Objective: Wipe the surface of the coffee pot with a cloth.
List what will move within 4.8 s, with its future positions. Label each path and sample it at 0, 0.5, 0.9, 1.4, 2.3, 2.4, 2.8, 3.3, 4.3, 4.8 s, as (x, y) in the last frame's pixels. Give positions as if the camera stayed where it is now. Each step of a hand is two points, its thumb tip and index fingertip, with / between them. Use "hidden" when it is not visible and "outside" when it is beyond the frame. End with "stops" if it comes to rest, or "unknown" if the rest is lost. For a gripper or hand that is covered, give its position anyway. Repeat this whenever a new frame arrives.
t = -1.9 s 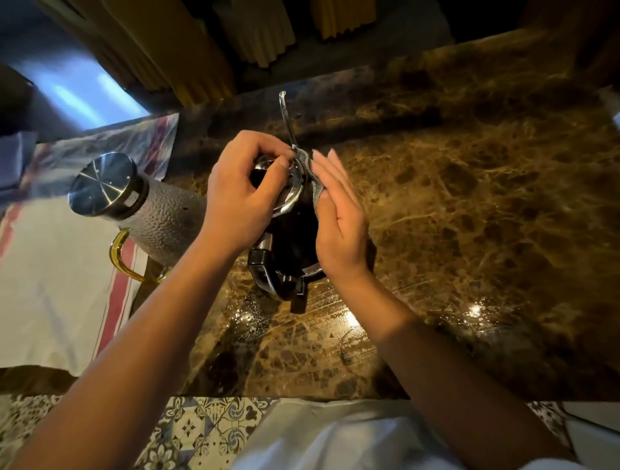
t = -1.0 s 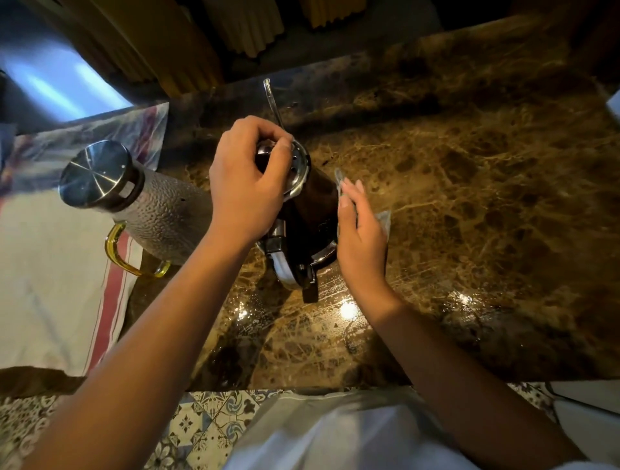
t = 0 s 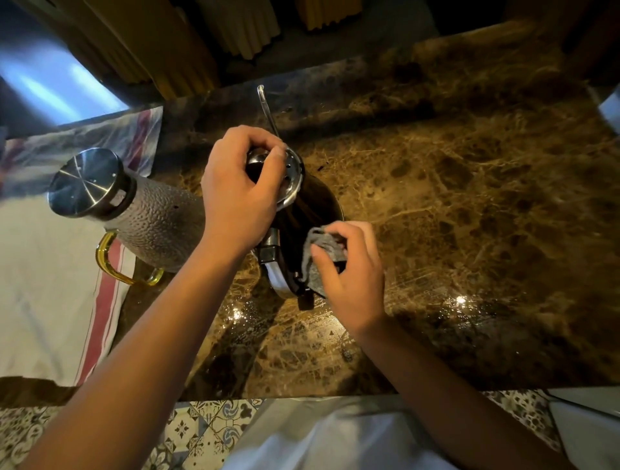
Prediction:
black gooseneck coffee pot: (293, 211) (290, 211) (288, 212) (288, 217) (291, 218) (291, 217) (291, 226) (292, 228) (295, 228) (297, 223)
gray cloth: (320, 255) (320, 273) (312, 257) (314, 225) (316, 283) (321, 278) (337, 231) (316, 196) (337, 217) (340, 227)
left hand: (276, 148)/(276, 144) (275, 143)/(273, 141) (274, 143)/(273, 143) (280, 151)/(277, 149) (278, 151)/(277, 148) (278, 152)/(277, 148) (283, 172)/(283, 167) (286, 173)/(282, 171) (284, 167)/(280, 167) (278, 159)/(274, 157)
right hand: (316, 243)/(327, 229) (313, 257)/(319, 252) (310, 249)/(309, 239) (325, 194)/(327, 180) (324, 272)/(320, 263) (334, 257)/(334, 251) (341, 190)/(330, 178) (317, 205)/(315, 172) (339, 226)/(342, 195) (340, 235)/(350, 202)

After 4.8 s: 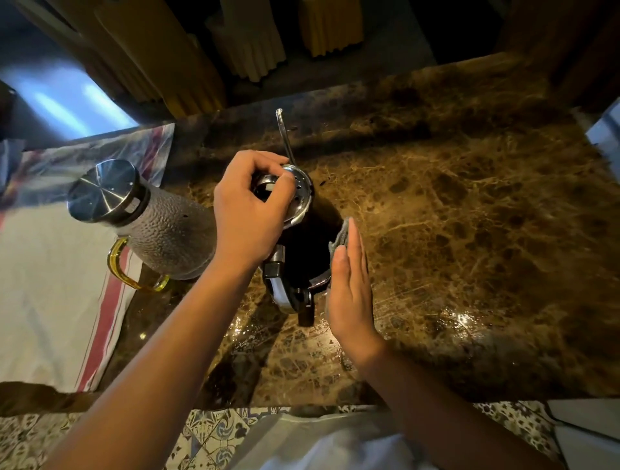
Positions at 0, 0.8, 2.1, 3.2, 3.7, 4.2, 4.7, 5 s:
black gooseneck coffee pot: (299, 233) (295, 241) (298, 242) (297, 241) (299, 244) (300, 248) stops
gray cloth: (340, 237) (334, 226) (346, 216) (325, 258) (347, 222) (340, 219) (327, 207) (333, 222)
left hand: (283, 173)/(280, 171) (288, 187)/(285, 183) (287, 188)/(285, 184) (288, 187)/(284, 183) (288, 188)/(284, 185) (289, 195)/(287, 189) (293, 199)/(288, 185) (294, 201)/(290, 188)
right hand: (340, 244)/(349, 215) (339, 229)/(334, 203) (353, 214)/(358, 191) (295, 286)/(293, 272) (348, 230)/(350, 218) (350, 222)/(337, 205) (338, 187)/(308, 192) (347, 228)/(328, 206)

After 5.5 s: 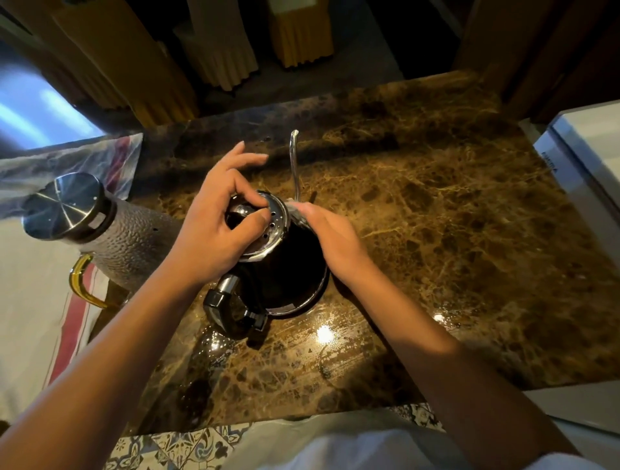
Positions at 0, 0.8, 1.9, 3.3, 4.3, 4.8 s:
black gooseneck coffee pot: (277, 260) (277, 258) (311, 240) (306, 232) stops
gray cloth: (297, 214) (311, 213) (377, 338) (380, 213) (327, 193) (337, 209)
left hand: (270, 211)/(265, 201) (274, 211)/(271, 187) (286, 207)/(317, 187) (313, 201)/(298, 161) (302, 199)/(295, 169) (322, 202)/(301, 166)
right hand: (303, 206)/(285, 207) (297, 172)/(287, 174) (366, 298)/(357, 277) (385, 214)/(396, 194) (337, 192)/(316, 179) (345, 210)/(336, 198)

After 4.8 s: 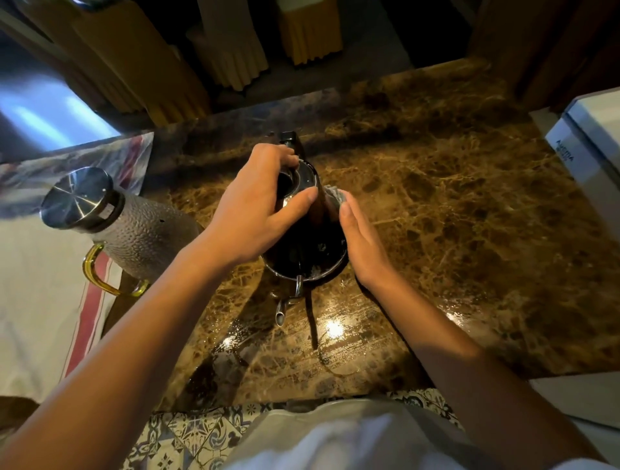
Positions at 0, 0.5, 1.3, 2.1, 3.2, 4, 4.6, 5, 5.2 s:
black gooseneck coffee pot: (301, 223) (303, 222) (308, 221) (309, 222) (304, 222) (290, 209) (288, 208) (293, 208) (293, 207)
gray cloth: (334, 199) (321, 182) (326, 188) (323, 185) (348, 245) (324, 222) (311, 252) (306, 285) (299, 288)
left hand: (314, 189)/(295, 155) (313, 188)/(296, 160) (315, 188)/(299, 162) (312, 188)/(298, 166) (310, 185)/(297, 160) (302, 178)/(275, 144) stops
right hand: (340, 199)/(335, 188) (324, 158)/(299, 170) (331, 156)/(309, 172) (325, 152)/(296, 171) (346, 228)/(347, 208) (319, 206)/(324, 194) (310, 252)/(308, 242) (313, 268)/(314, 266) (307, 270)/(310, 274)

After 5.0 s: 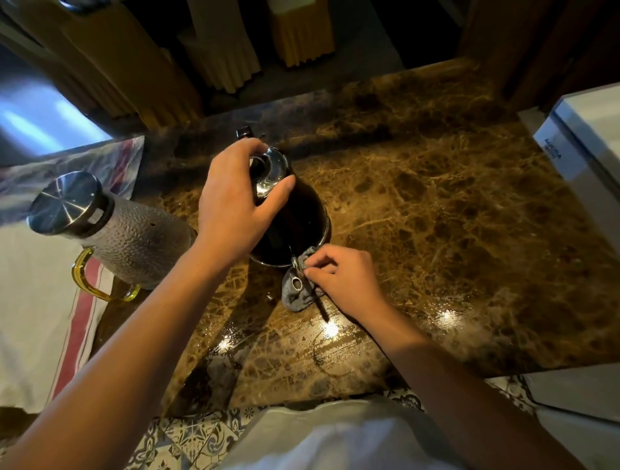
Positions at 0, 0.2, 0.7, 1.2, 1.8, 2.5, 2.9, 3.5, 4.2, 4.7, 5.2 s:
black gooseneck coffee pot: (284, 209) (284, 209) (274, 212) (280, 221) (283, 219) (278, 222) (279, 221) (282, 219) (293, 236) (297, 236) (292, 239)
gray cloth: (299, 286) (292, 289) (323, 262) (327, 212) (306, 282) (329, 217) (329, 226) (313, 280) (310, 184) (335, 231) (363, 253)
left hand: (289, 177)/(263, 144) (288, 179)/(263, 146) (285, 190)/(265, 152) (286, 202)/(275, 165) (286, 202)/(275, 164) (286, 202)/(275, 164) (286, 202)/(275, 164) (292, 202)/(277, 164) (297, 224)/(289, 187) stops
right hand: (306, 269)/(307, 267) (300, 271)/(303, 275) (327, 243)/(326, 239) (310, 183)/(296, 179) (304, 288)/(295, 276) (337, 196)/(321, 194) (326, 218)/(331, 216) (311, 275)/(314, 272) (317, 181)/(301, 174) (326, 230)/(332, 222) (356, 257)/(355, 246)

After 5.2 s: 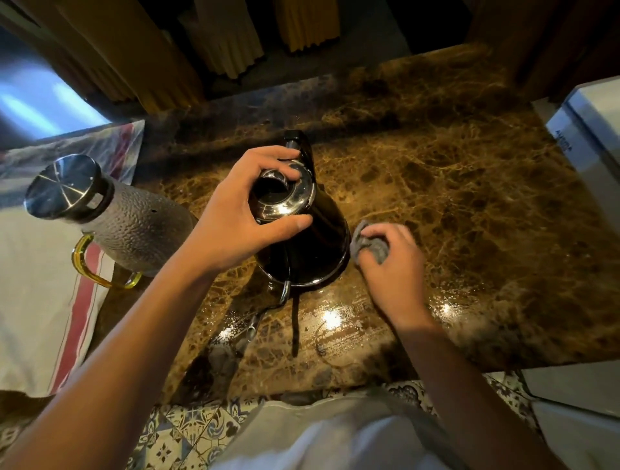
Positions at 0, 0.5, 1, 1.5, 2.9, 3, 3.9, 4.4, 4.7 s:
black gooseneck coffee pot: (299, 228) (299, 228) (311, 218) (306, 216) (270, 197) stops
gray cloth: (369, 244) (375, 214) (381, 181) (398, 266) (282, 270) (275, 284) (314, 394) (577, 175) outside
left hand: (305, 217)/(294, 172) (311, 215)/(295, 168) (307, 216)/(291, 144) (305, 197)/(298, 133) (260, 249)/(255, 261) (251, 254)/(257, 258) (309, 316)/(303, 325) (516, 155)/(504, 160) (592, 190)/(593, 192)
right hand: (361, 249)/(361, 237) (306, 157)/(283, 146) (375, 172)/(345, 145) (369, 225)/(367, 212) (280, 226)/(301, 221) (272, 243)/(290, 239) (386, 345)/(413, 349) outside outside

